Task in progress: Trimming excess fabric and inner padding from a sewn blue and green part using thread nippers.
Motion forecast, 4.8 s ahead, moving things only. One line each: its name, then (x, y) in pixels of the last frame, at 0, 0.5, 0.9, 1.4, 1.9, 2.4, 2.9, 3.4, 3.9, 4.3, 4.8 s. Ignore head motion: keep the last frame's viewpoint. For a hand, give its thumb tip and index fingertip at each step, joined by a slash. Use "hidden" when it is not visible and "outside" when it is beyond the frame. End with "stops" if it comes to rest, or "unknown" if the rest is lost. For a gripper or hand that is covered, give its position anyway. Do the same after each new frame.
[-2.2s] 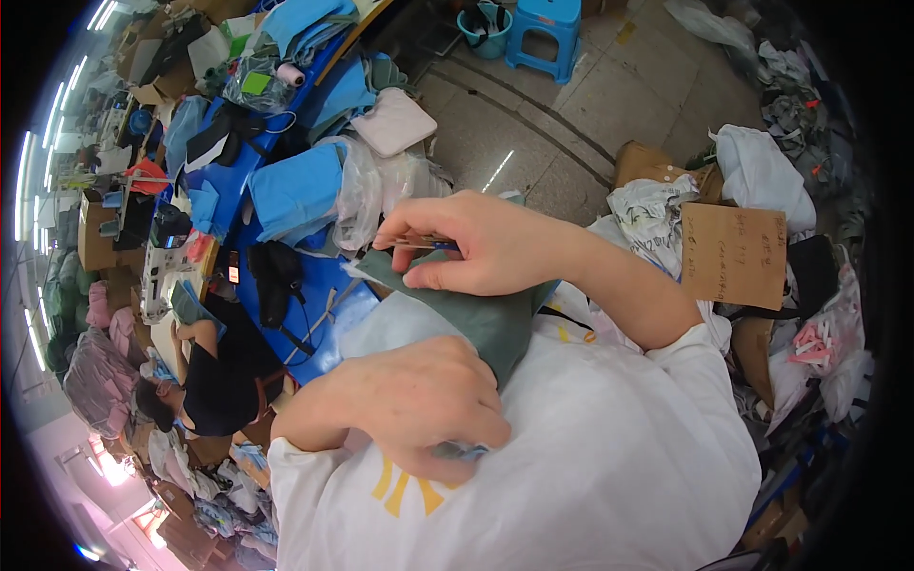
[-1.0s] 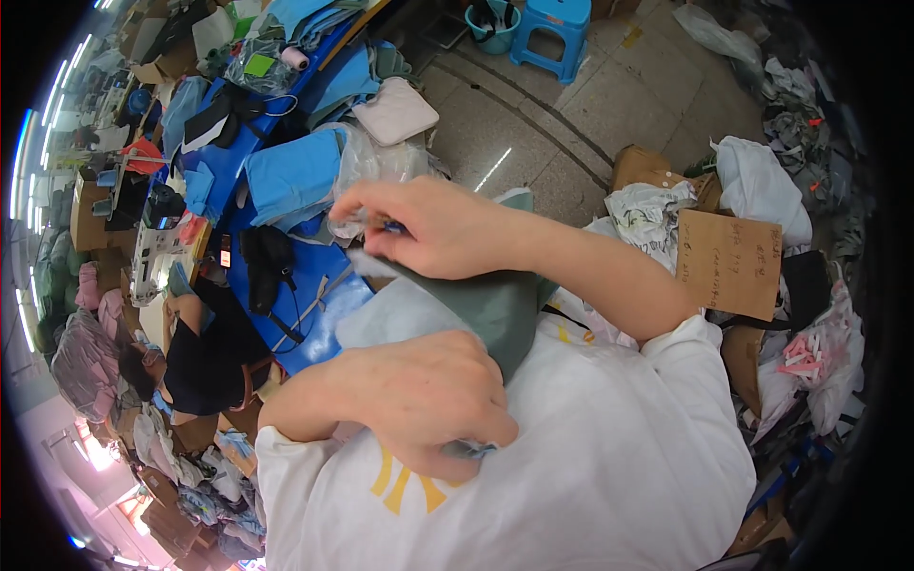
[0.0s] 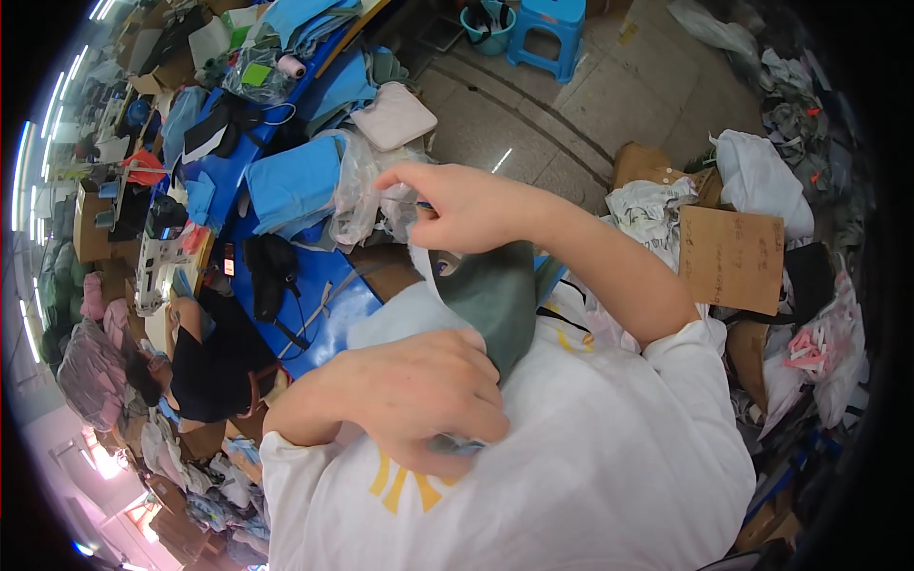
thread nippers: (426, 213) (389, 253) (602, 117) (602, 140) (527, 118) (613, 100) (631, 117) (639, 224) (605, 133) (627, 187) (632, 209)
blue and green padded fabric panel: (460, 303) (480, 304) (487, 223) (463, 152) (458, 181) (446, 139) (406, 108) (268, 3) (282, 34) (278, 27) (298, 11)
left hand: (464, 456)/(458, 427) (491, 438)/(481, 416) (422, 275)/(410, 259) (368, 148)/(352, 127) (387, 146)/(380, 126) (276, 112)/(270, 97) (301, 26)/(313, 29) (217, 41)/(223, 34) (267, 73)/(265, 80) (292, 20)/(278, 18) (318, 30)/(313, 21)
right hand: (416, 244)/(383, 195) (410, 296)/(382, 207) (559, 122)/(578, 85) (566, 138)/(584, 98) (536, 150)/(519, 103) (595, 118)/(587, 91) (608, 120)/(610, 114) (627, 220)/(633, 226) (594, 136)/(599, 135) (617, 183)/(623, 190) (627, 200)/(629, 206)

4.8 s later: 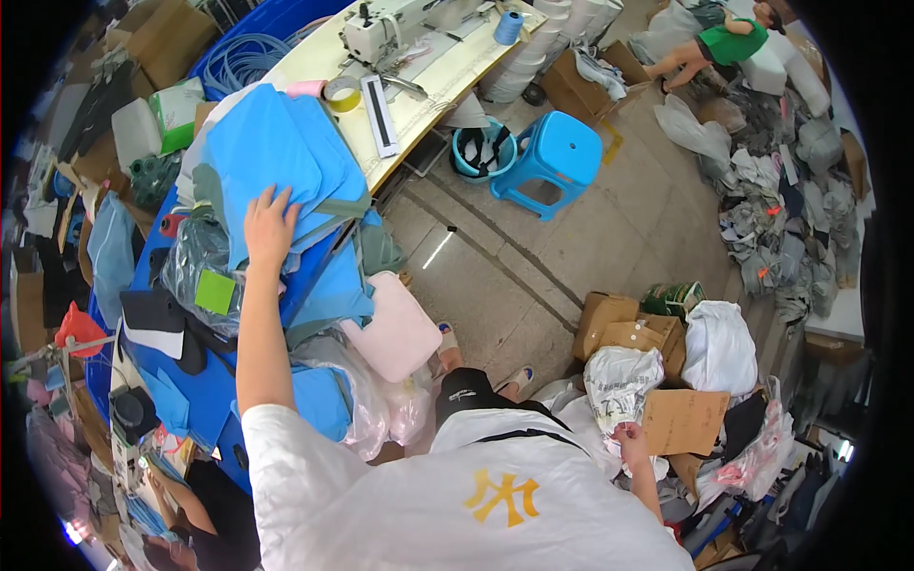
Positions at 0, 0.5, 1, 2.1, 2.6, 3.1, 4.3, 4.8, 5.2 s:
thread nippers: (617, 434) (619, 389) (566, 519) outside (595, 556) (553, 498) (602, 544) (605, 509) (555, 477)
blue and green padded fabric panel: (317, 401) (317, 401) (317, 401) (207, 417) (505, 363) (590, 403) (549, 453) (540, 460) (506, 470)
left hand: (296, 208)/(287, 188) (422, 368)/(417, 361) (367, 466)/(374, 466) (223, 463)/(215, 451) (517, 450)/(505, 419) (627, 466)/(620, 446) (585, 500)/(584, 494) (570, 487)/(569, 481) (519, 497)/(513, 488)
right hand: (615, 429)/(615, 428) (610, 388)/(608, 395) (578, 546)/(563, 522) outside (585, 565)/(591, 556) (545, 502)/(547, 502) (602, 544)/(609, 540) (600, 515)/(604, 506) (550, 485)/(548, 487)

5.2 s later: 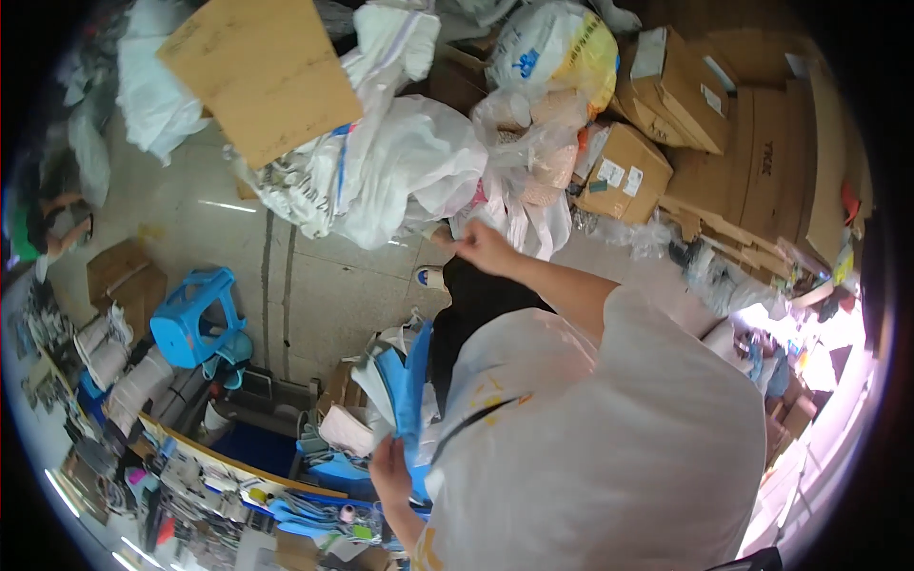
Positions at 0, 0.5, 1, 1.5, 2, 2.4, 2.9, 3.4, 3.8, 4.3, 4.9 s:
thread nippers: (446, 240) (521, 226) (549, 215) (502, 299) (397, 457) (378, 533) (314, 561) outside outside outside outside
blue and green padded fabric panel: (404, 393) (437, 395) (427, 396) (444, 383) (447, 449) (415, 517) (383, 546) outside outside outside outside
white plastic bag with pink print: (523, 221) (506, 231) (511, 228) (516, 231) (516, 231) hidden hidden hidden hidden hidden hidden
left hand: (398, 442)/(396, 435) (417, 433)/(416, 429) (409, 433)/(407, 430) (431, 437)/(431, 432) (470, 468)/(462, 460) (433, 513)/(431, 505) (439, 542)/(434, 539) outside outside outside outside
right hand: (459, 247)/(469, 238) (505, 231)/(523, 227) (540, 220)/(549, 215) (442, 299)/(443, 279) (417, 472)/(399, 457) (409, 538)/(382, 531) (350, 567)/(323, 554) outside outside outside outside

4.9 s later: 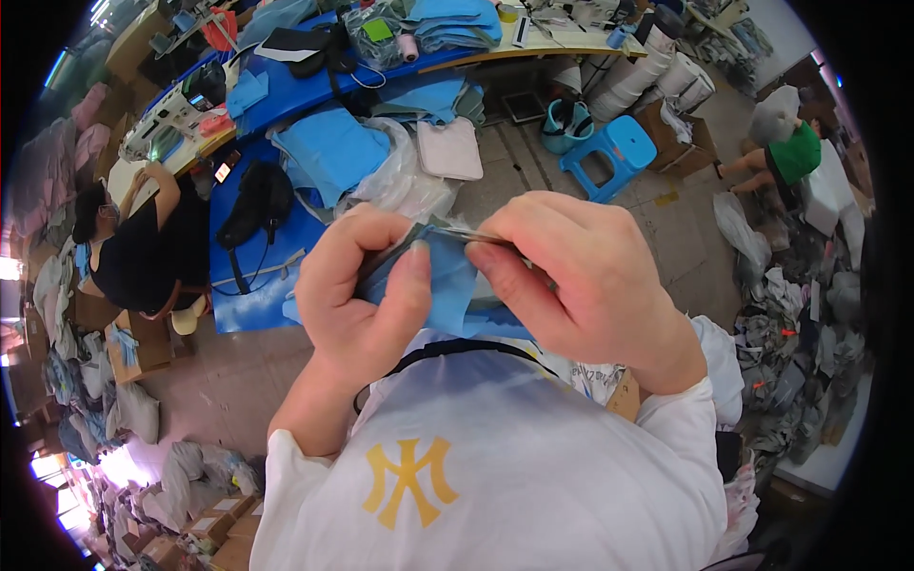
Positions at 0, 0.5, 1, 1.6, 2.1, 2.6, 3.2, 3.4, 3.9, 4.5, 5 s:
thread nippers: (486, 238) (465, 235) (439, 227) (460, 235) (462, 224) (452, 218) (461, 225) (458, 228) (460, 240) (488, 226) (482, 244)
blue and green padded fabric panel: (440, 278) (431, 276) (423, 274) (412, 275) (421, 267) (410, 259) (406, 262) (406, 264) (402, 270) (414, 287) (421, 284)
right hand: (487, 257)/(507, 253) (474, 256)/(493, 249) (454, 243)/(466, 237) (446, 257)/(463, 248) (450, 244)/(472, 241) (434, 230)/(442, 221) (436, 240)/(450, 231) (435, 243)/(451, 233) (434, 249)/(433, 236) (427, 286)/(467, 242) (426, 283)/(469, 243)

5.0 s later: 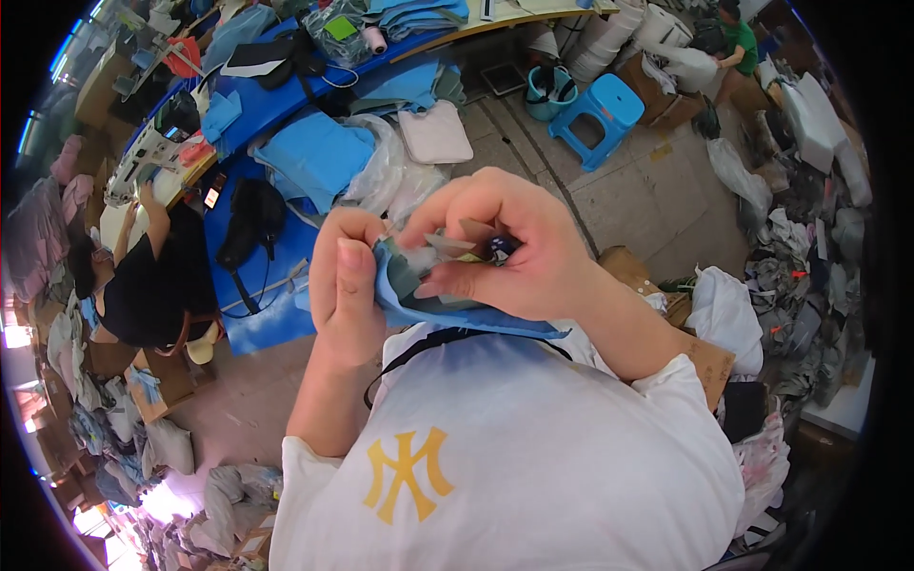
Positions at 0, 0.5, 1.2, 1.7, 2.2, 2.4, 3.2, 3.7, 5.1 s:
thread nippers: (483, 246) (495, 226) (503, 188) (514, 252) (440, 242) (435, 240) (437, 244) (432, 240) (532, 163)
blue and green padded fabric panel: (426, 295) (431, 272) (462, 287) (432, 280) (434, 283) (436, 285) (428, 282) (433, 281) (464, 252)
left hand: (344, 247)/(384, 244) (410, 245)/(370, 229) (404, 255)/(421, 248) (384, 250)/(396, 234) (409, 255)/(400, 241) (415, 250)/(401, 241) (407, 233)/(393, 228) (407, 234)/(398, 230) (429, 241)/(420, 244)
right hand: (431, 292)/(469, 248) (435, 245)/(479, 223) (448, 230)/(488, 193) (474, 250)/(477, 231) (458, 273)/(459, 252) (458, 269)/(459, 248) (443, 258)/(435, 246) (443, 251)/(438, 236) (470, 192)/(494, 136)

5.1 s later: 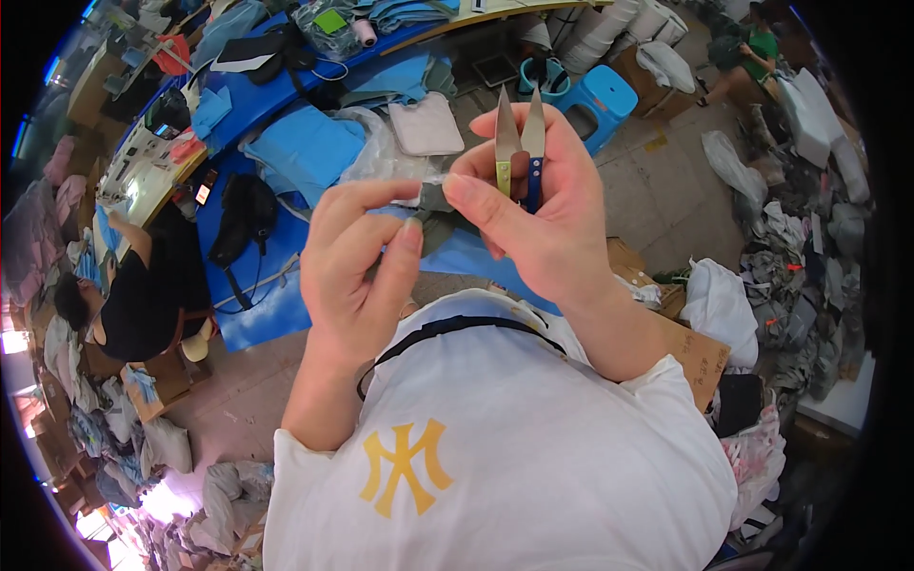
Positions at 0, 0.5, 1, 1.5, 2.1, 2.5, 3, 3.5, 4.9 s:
thread nippers: (520, 154) (494, 188) (499, 175) (520, 163) (454, 237) (604, 155) (524, 143) (511, 143) (500, 187)
blue and green padded fabric panel: (450, 246) (441, 257) (455, 268) (458, 259) (437, 276) (422, 265) (456, 253) (458, 244) (450, 263)
left hand: (415, 235)/(406, 238) (409, 226)/(405, 221) (423, 245)/(414, 242) (408, 251)/(416, 249) (406, 252)/(405, 251) (379, 232)/(384, 239) (414, 269)/(405, 268) (420, 245)/(417, 246) (421, 251)/(415, 254)
right hand: (455, 185)/(480, 127) (444, 209)/(452, 137) (446, 204)/(455, 145) (473, 186)/(490, 140) (457, 255)/(458, 239) (537, 171)/(551, 147) (460, 168)/(485, 113) (452, 173)/(475, 119) (443, 202)/(464, 171)

